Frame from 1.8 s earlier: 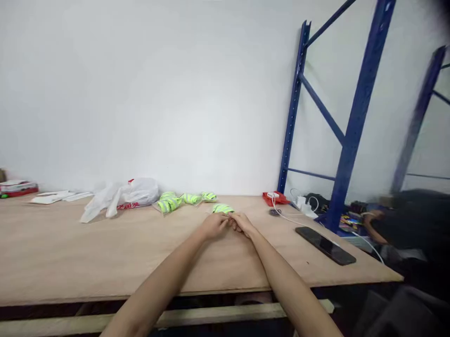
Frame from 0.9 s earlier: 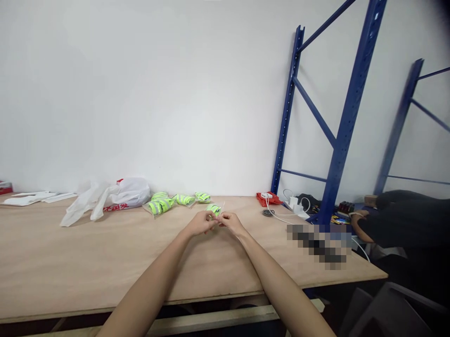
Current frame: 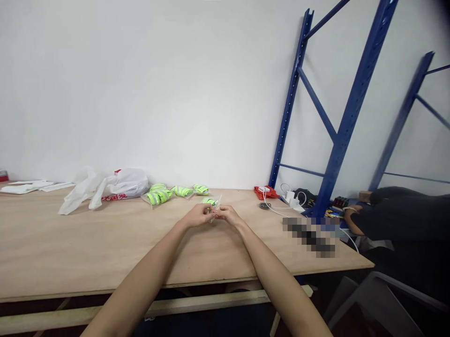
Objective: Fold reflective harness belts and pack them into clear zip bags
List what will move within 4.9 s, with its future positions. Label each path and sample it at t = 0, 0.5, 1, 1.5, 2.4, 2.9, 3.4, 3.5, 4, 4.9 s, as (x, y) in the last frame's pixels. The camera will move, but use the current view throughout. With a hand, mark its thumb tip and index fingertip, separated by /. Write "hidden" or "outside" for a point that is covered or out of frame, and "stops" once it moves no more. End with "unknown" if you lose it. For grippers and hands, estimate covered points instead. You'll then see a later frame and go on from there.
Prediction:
neon reflective harness belt: (209, 201) (207, 203) (211, 207) (205, 207) (194, 207) (213, 202) (217, 204) (217, 204) (219, 203) (209, 233)
clear zip bag: (213, 205) (213, 206) (213, 209) (213, 202) (196, 208) (215, 204) (207, 204) (204, 202) (204, 203) (178, 199)
left hand: (218, 215)/(215, 216) (215, 211)/(211, 215) (211, 207)/(208, 211) (213, 208)/(212, 212) (215, 206)/(217, 208) (201, 195)/(201, 198) (189, 192)/(191, 197) (188, 192)/(190, 197) (200, 205)/(199, 205) (165, 190)/(168, 191)
right hand: (214, 212)/(215, 214) (214, 212)/(211, 215) (215, 210)/(215, 209) (212, 212)/(208, 210) (208, 218)/(208, 213) (218, 204)/(216, 201) (222, 201)/(221, 202) (223, 199)/(222, 201) (227, 198)/(225, 202) (220, 204)/(220, 210)

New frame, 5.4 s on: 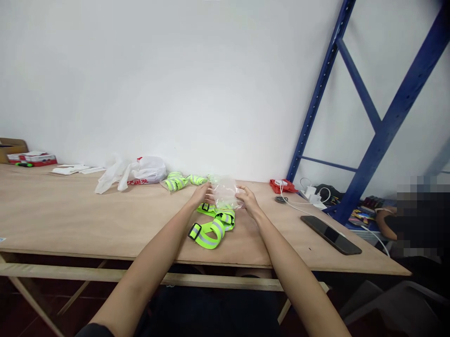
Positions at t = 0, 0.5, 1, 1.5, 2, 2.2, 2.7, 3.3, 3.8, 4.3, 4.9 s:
neon reflective harness belt: (217, 225) (217, 225) (217, 225) (218, 223) (220, 217) (221, 214) (231, 209) (227, 205) (225, 213) (227, 208) (219, 201)
clear zip bag: (226, 194) (224, 201) (240, 214) (222, 187) stops
left hand: (212, 180)/(213, 188) (225, 192)/(219, 200) (196, 173)/(206, 183) (225, 205)/(222, 203) (226, 208)/(226, 202) (227, 202)/(224, 200) (233, 204)/(232, 204) (228, 196)/(228, 195) (228, 210)/(229, 192) (226, 201)/(225, 186) (221, 188)/(212, 186)
right hand: (235, 194)/(235, 187) (240, 197)/(238, 195) (247, 193)/(246, 193) (239, 197)/(239, 198) (230, 207)/(228, 201) (232, 207)/(231, 196) (234, 195)/(234, 193) (237, 192)/(233, 191) (236, 198)/(232, 192) (239, 192)/(239, 195) (227, 197)/(225, 197)

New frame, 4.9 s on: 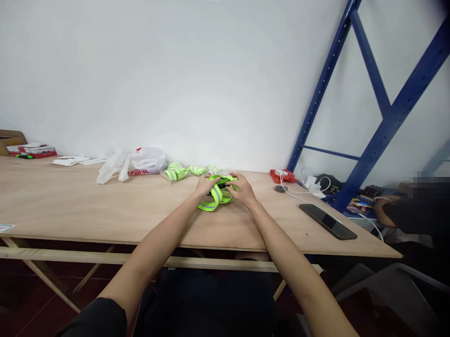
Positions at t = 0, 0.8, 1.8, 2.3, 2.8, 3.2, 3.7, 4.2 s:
neon reflective harness belt: (219, 191) (216, 195) (219, 189) (218, 189) (216, 185) (225, 193) (224, 186) (230, 189)
left hand: (221, 178)/(212, 177) (223, 186)/(219, 177) (224, 187)/(220, 173) (221, 184)/(219, 174) (215, 176)/(215, 170) (223, 189)/(228, 184) (201, 166)/(201, 166) (197, 167)/(197, 171)
right hand: (227, 186)/(225, 186) (224, 194)/(218, 191) (222, 194)/(220, 190) (222, 194)/(222, 191) (224, 190)/(221, 187) (226, 188)/(222, 187) (247, 173)/(243, 174) (263, 174)/(263, 175)

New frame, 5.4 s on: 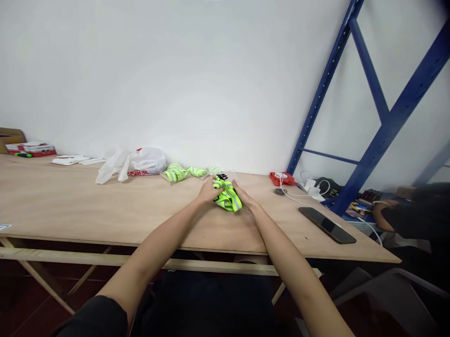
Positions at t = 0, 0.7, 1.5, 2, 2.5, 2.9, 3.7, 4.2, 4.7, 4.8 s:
neon reflective harness belt: (227, 195) (233, 180) (256, 172) (262, 176) stops
clear zip bag: (222, 173) (222, 173) (222, 173) (222, 173) (223, 173) (236, 174) stops
neon reflective harness belt: (214, 170) (214, 170) (214, 170) (214, 170) (214, 170) (214, 170) (215, 171) (221, 168) (227, 183) (224, 187)
clear zip bag: (214, 171) (214, 171) (214, 171) (214, 171) (214, 171) (214, 171) (215, 171) (221, 168) (227, 183) (224, 187)
left hand: (222, 189)/(219, 180) (234, 190)/(225, 175) (236, 212)/(239, 202) (229, 200)/(235, 198) (219, 187)/(219, 179) (238, 192)/(243, 191) (217, 175)/(220, 173) (219, 163)/(219, 166) (224, 182)/(220, 186) (224, 191)/(220, 195)
right hand: (229, 180)/(220, 185) (233, 184)/(238, 175) (256, 170)/(260, 162) (321, 218)/(325, 212) (339, 245)/(341, 239) (300, 229)/(293, 224) unknown

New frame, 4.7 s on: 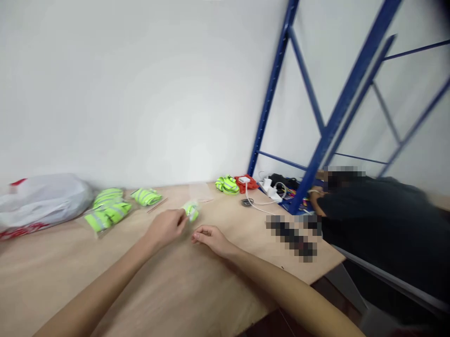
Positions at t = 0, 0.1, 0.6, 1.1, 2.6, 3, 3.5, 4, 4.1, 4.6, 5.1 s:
neon reflective harness belt: (191, 212) (187, 219) (186, 220) (183, 208) (181, 215) (180, 223) (200, 224) (200, 222) (201, 223) (219, 207) (215, 214)
clear zip bag: (191, 212) (187, 219) (187, 220) (183, 208) (181, 217) (181, 224) (204, 225) (204, 220) (204, 221) (179, 212) (175, 196)
left hand: (186, 219)/(181, 225) (186, 235)/(182, 242) (191, 241)/(186, 247) (186, 218)/(184, 226) (183, 225)/(185, 228) (201, 232)/(201, 237) (178, 217)/(175, 206) (185, 213)/(186, 219) (183, 212)/(183, 221) (157, 203)/(161, 210) (171, 173)/(171, 164)
right hand: (193, 234)/(193, 238) (190, 236)/(191, 241) (187, 238)/(192, 246) (187, 219)/(189, 228) (187, 228)/(185, 224) (199, 234)/(190, 228) (207, 224)/(203, 219) (206, 224)/(204, 221) (208, 222)/(207, 220) (224, 207)/(223, 206) (225, 207)/(222, 206)

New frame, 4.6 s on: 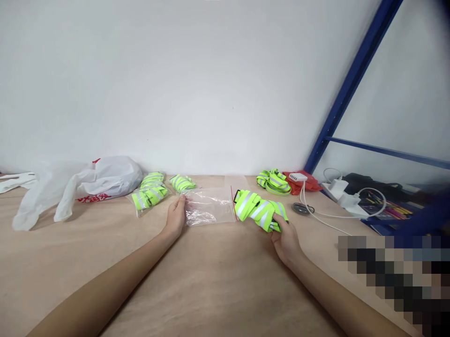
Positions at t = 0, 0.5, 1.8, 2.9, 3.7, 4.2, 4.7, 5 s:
neon reflective harness belt: (260, 210) (256, 218) (220, 224) (232, 232) (234, 228) (237, 248) stops
clear zip bag: (210, 207) (208, 187) stops
left hand: (187, 193)/(191, 201) (205, 161)/(205, 150) (192, 199)/(197, 209) (226, 261)/(229, 216) (214, 219)/(214, 209) (227, 247)/(226, 222) (215, 244)/(228, 240) (216, 245)/(230, 245)
right hand: (269, 213)/(267, 210) (270, 214)/(266, 211) (266, 221)/(270, 225) (242, 246)/(236, 238) (257, 220)/(256, 227) (251, 244)/(254, 261) (253, 237)/(247, 232) (246, 249)/(241, 252)

